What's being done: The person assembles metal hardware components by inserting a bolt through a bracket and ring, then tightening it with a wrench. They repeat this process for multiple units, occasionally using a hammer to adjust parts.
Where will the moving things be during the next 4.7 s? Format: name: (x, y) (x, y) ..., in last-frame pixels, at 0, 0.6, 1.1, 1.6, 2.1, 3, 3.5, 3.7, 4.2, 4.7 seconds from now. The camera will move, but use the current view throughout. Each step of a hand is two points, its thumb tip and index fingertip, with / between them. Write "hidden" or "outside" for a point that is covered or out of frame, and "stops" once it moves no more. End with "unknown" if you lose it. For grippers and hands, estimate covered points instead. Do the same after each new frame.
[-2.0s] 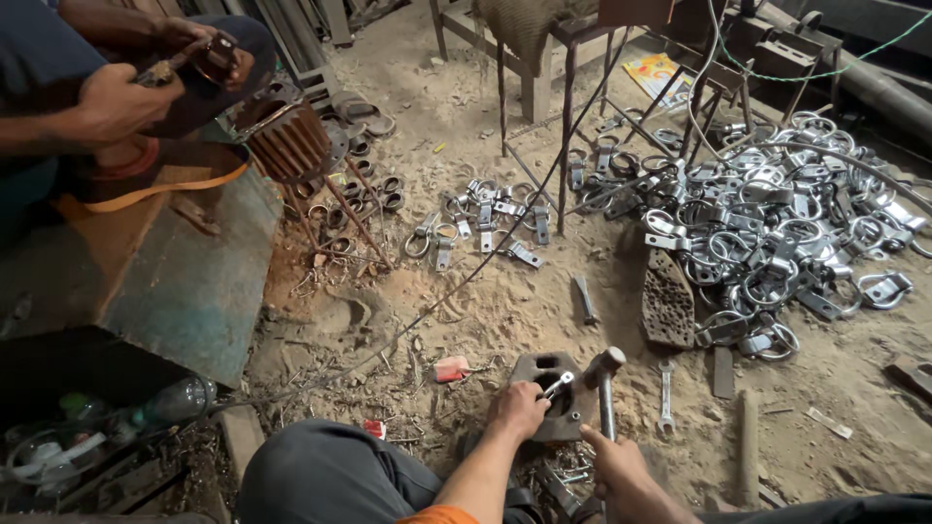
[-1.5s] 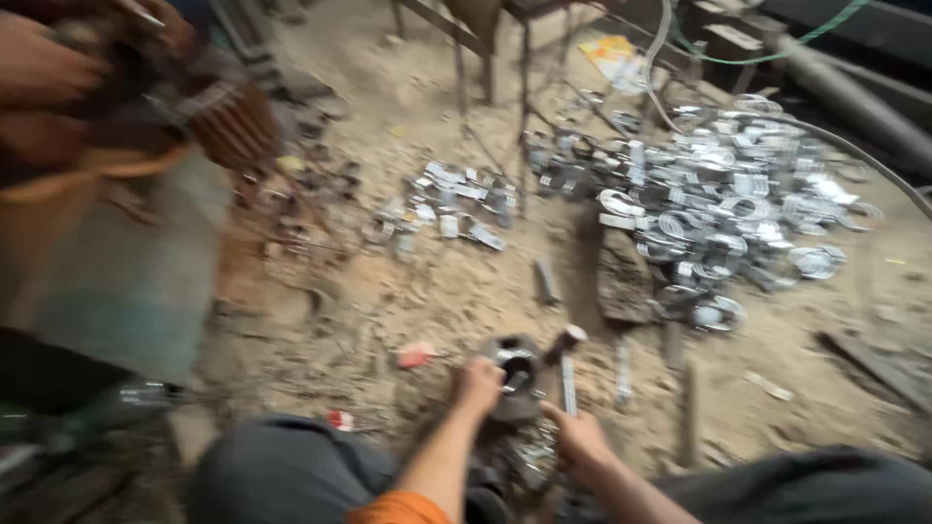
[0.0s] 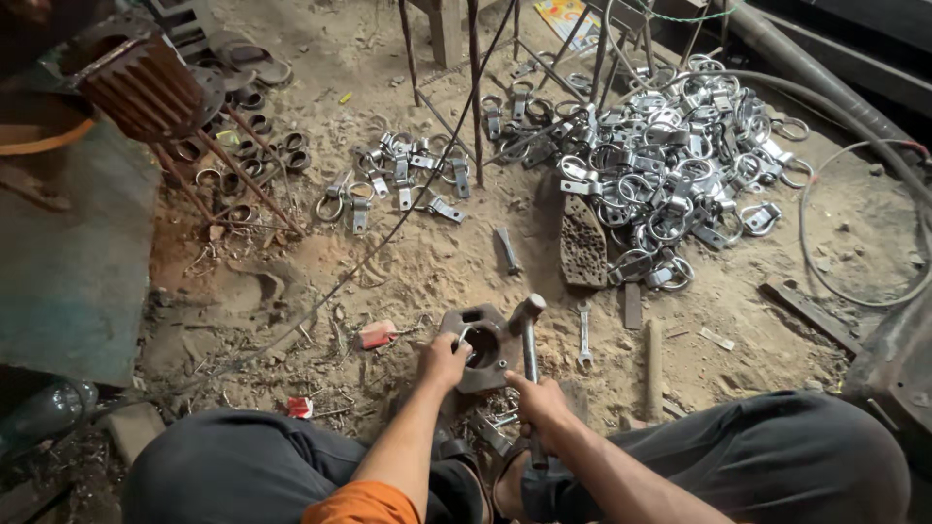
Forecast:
hammer with metal handle: (529, 349) (529, 352) (529, 351) (546, 307) (514, 355) (519, 362) (549, 310) (528, 336) (539, 325) (555, 348)
left hand: (490, 322)/(478, 320) (489, 312)/(479, 308) (491, 323)/(485, 328) (496, 330)/(492, 329) (494, 329)/(490, 330) (466, 310)/(475, 322) (490, 325)/(486, 326) (489, 331)/(486, 328) (494, 328)/(490, 329) (460, 290)/(477, 299)
right hand: (506, 371)/(519, 391) (505, 370)/(520, 394) (507, 372)/(520, 391) (537, 347)/(531, 371) (514, 374)/(513, 403) (513, 368)/(511, 393) (546, 337)/(536, 362) (525, 368)/(519, 389) (533, 358)/(527, 379) (536, 351)/(540, 376)

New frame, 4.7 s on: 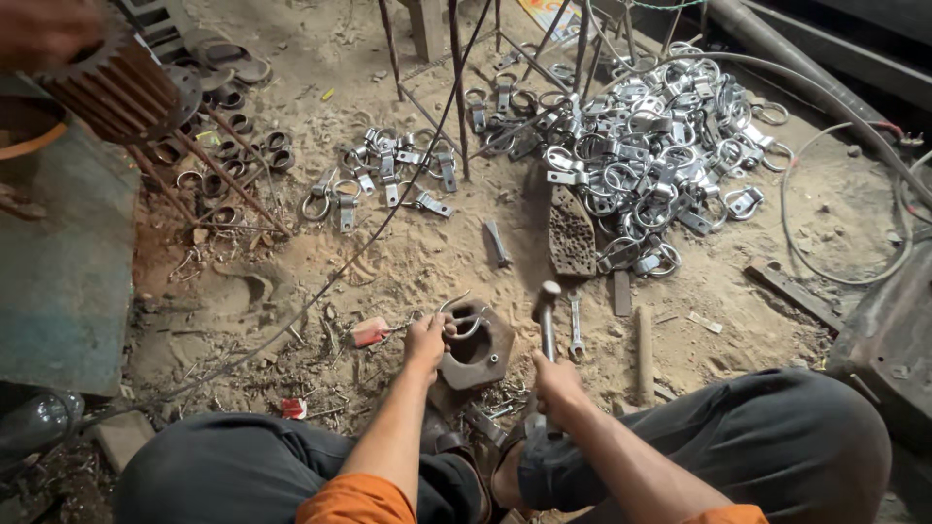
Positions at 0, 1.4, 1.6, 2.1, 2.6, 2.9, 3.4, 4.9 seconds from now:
hammer with metal handle: (548, 338) (562, 369) stops
U-shaped steel ring: (460, 323) (409, 282) (411, 273) (418, 282) (411, 282) (428, 288) (439, 296) (454, 338)
flat steel bracket with hole: (485, 426) (485, 426) (485, 426) (485, 426) (485, 426) (485, 426) hidden (510, 266)
steel bolt: hidden hidden hidden hidden (499, 385) hidden hidden (559, 283)
left hand: (451, 284)/(469, 292) (403, 294)/(400, 283) (408, 293)/(403, 281) (412, 299)/(408, 288) (413, 300)/(402, 276) (430, 310)/(418, 288) (438, 318)/(433, 299) (447, 343)/(457, 303)
right hand: (529, 342)/(533, 367) (501, 412)/(509, 415) (503, 406)/(510, 412) (502, 402)/(506, 409) (477, 404)/(466, 397) (492, 442)/(498, 417) (488, 418)/(491, 418) (511, 279)/(513, 284)

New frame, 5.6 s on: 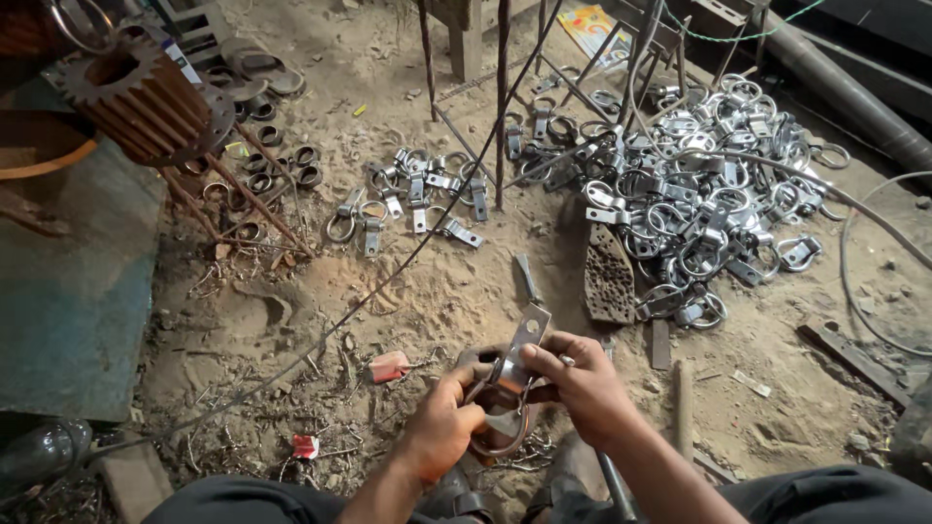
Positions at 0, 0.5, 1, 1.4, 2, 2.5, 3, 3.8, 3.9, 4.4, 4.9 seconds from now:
U-shaped steel ring: (498, 419) (501, 408) (493, 404) (490, 400) (489, 398) (490, 397) (486, 398) (494, 394) (487, 400) (489, 417) (474, 400)
flat steel bracket with hole: (523, 349) (514, 345) (483, 323) (479, 319) (476, 316) (480, 315) (489, 318) (485, 334) (489, 353) (445, 340) (436, 342)
steel bolt: (568, 360) (561, 362) (523, 359) (517, 351) (508, 354) (501, 356) (491, 355) (487, 346) (474, 352) (472, 374) (458, 367)
left hand: (483, 412)/(508, 381) (498, 379)/(506, 375) (482, 354)/(494, 357) (478, 354)/(489, 353) (472, 355)/(481, 352) (474, 358)/(487, 351) (480, 361)/(489, 357) (449, 351)/(492, 354) (453, 345)/(497, 351) (435, 346)/(463, 357) (424, 343)/(455, 381)
right hand: (526, 349)/(518, 355) (517, 352)/(515, 355) (543, 352)/(524, 348) (534, 355)/(529, 345) (525, 363)/(527, 347) (518, 360)/(528, 345) (517, 369)/(514, 367) (515, 374)/(512, 351) (509, 377)/(500, 361) (489, 404)/(474, 412) (521, 418)/(511, 401)

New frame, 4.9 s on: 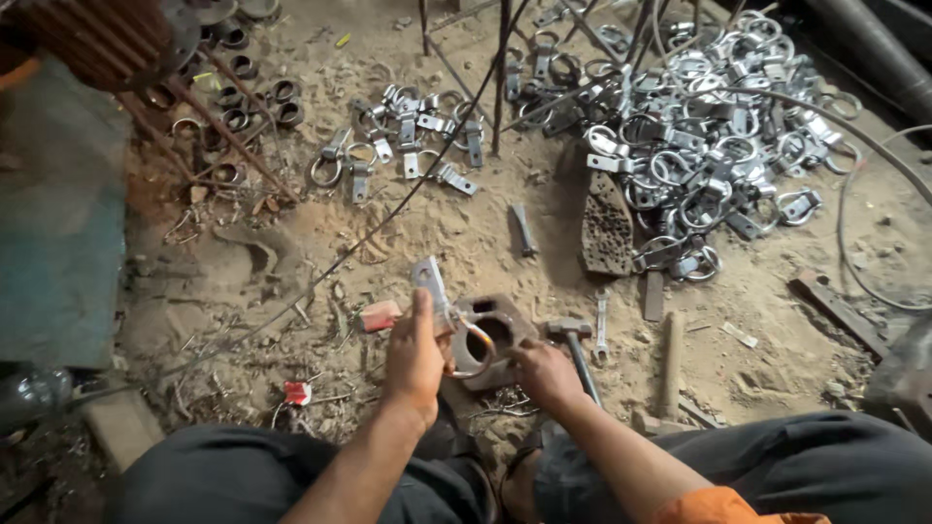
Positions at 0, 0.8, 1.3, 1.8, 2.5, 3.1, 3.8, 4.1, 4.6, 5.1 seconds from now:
flat steel bracket with hole: (431, 291) (446, 290) (457, 292) (452, 292) (455, 288) stops
steel bolt: (453, 317) (467, 318) (475, 322) stops
left hand: (418, 293)/(449, 330) (451, 298)/(464, 318) (458, 299)/(470, 326) (454, 297)/(471, 320) (462, 300)/(472, 325) (461, 299)/(473, 324) (462, 300)/(470, 324) (462, 302)/(473, 323) (459, 299)/(474, 321) (462, 302)/(481, 319)
right hand: (513, 367)/(503, 351) (492, 322)/(484, 310) (494, 322)/(488, 308) (493, 330)/(487, 310) (494, 330)/(486, 310) (495, 326)/(491, 314) (497, 332)/(495, 317) (498, 328)/(495, 314) (516, 306)/(498, 319) (495, 321)/(497, 327)

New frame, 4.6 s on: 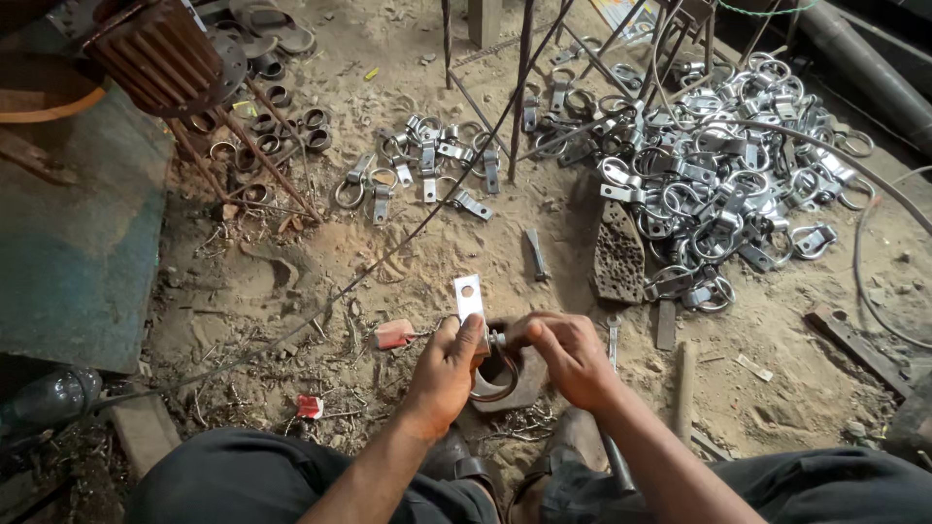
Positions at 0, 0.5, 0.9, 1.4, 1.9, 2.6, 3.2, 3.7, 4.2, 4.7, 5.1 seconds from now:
U-shaped steel ring: (494, 374) (493, 378) (482, 384) (478, 392) (478, 392) (465, 389) (477, 383) (478, 372) (481, 366) (477, 360) (478, 368)
flat steel bracket with hole: (470, 304) (474, 307) (464, 311) (464, 319) (465, 318) (449, 314) (458, 312) (459, 304) (455, 298) (447, 291) (457, 298)
steel bolt: (489, 341) (490, 341) (480, 347) hidden hidden (465, 351) (477, 351) (479, 341) (477, 335) (473, 327) (470, 330)
small steel nut: (499, 339) (498, 341) (489, 345) hidden hidden (473, 352) (484, 351) (486, 341) (486, 333) (480, 327) (477, 330)
open-ended steel wrench: (612, 346) (612, 346) (612, 346) (612, 346) (612, 346) (612, 346) (612, 337) (610, 343) (602, 298) (523, 336) (562, 319)
left hand: (472, 319)/(486, 341) (475, 321)/(493, 340) (466, 328)/(477, 352) (461, 331)/(474, 355) (463, 330)/(473, 354) (446, 329)/(459, 351) (459, 326)/(472, 348) (461, 319)/(470, 335) (459, 312)/(468, 335) (451, 305)/(462, 330) (446, 306)/(462, 343)
right hand: (527, 326)/(509, 340) (506, 341)/(508, 348) (495, 354)/(501, 353) (485, 355)/(499, 354) (486, 352)/(491, 353) (612, 350)/(624, 348) (593, 381)/(620, 374) (593, 376)/(613, 382) (615, 302)/(628, 312) (559, 331)/(562, 339) (551, 335)/(536, 351)

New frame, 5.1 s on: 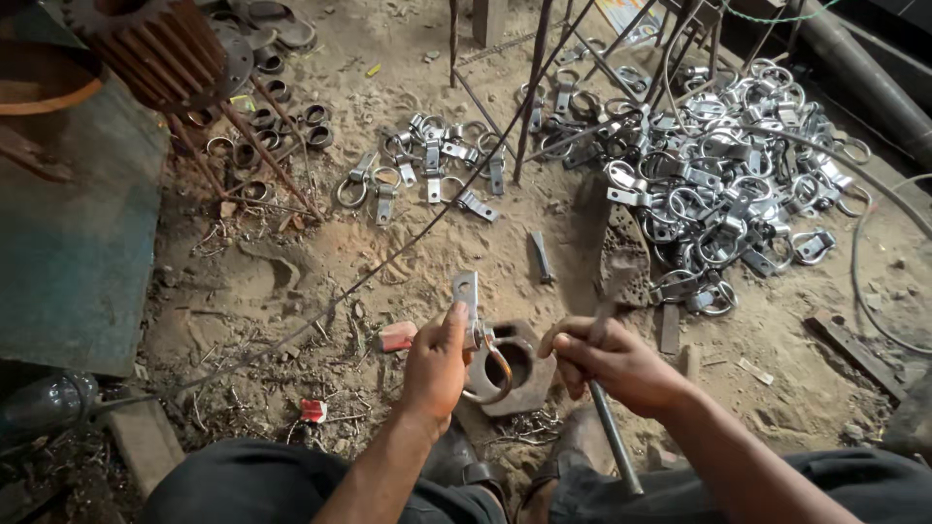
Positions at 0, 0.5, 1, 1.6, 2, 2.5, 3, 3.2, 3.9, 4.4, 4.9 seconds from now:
U-shaped steel ring: (488, 373) (496, 397) (489, 388) (495, 435) (504, 413) (493, 384) (512, 409) (515, 437) (501, 417) (491, 379) (511, 443)
flat steel bracket with hole: (466, 301) (489, 315) (477, 315) (510, 350) (495, 326) (483, 311) (497, 323) (513, 343) (498, 339) (491, 318) (517, 347)
steel bolt: (479, 333) (487, 349) (478, 342) (506, 382) (502, 362) (495, 346) (504, 360) (508, 377) (509, 382) (500, 351) (514, 386)
small steel nut: (486, 333) (490, 350) (481, 344) (513, 384) (513, 363) (508, 345) (513, 360) (519, 379) (521, 384) (511, 351) (524, 390)
open-ended steel wrench: (597, 332) (563, 348) (565, 341) (584, 377) (574, 377) (555, 380) (595, 359) (600, 368) (583, 381) (557, 386) (597, 389)
left hand: (455, 310)/(470, 346) (463, 316)/(474, 356) (454, 314)/(463, 355) (493, 336)/(492, 380) (534, 398)/(515, 349) (512, 356)/(474, 329) (533, 398)/(519, 340) (534, 417)/(519, 358) (538, 419)/(517, 359) (508, 361)/(480, 330) (531, 428)/(535, 361)
right hand: (562, 340)/(546, 355) (550, 352)/(551, 334) (554, 350)/(541, 370) (554, 389)/(559, 404) (548, 374)/(557, 409) (542, 377)/(547, 411) (558, 370)/(582, 394) (560, 389)/(576, 396) (549, 390)/(571, 408) (543, 378)/(560, 426) (555, 392)/(582, 409)

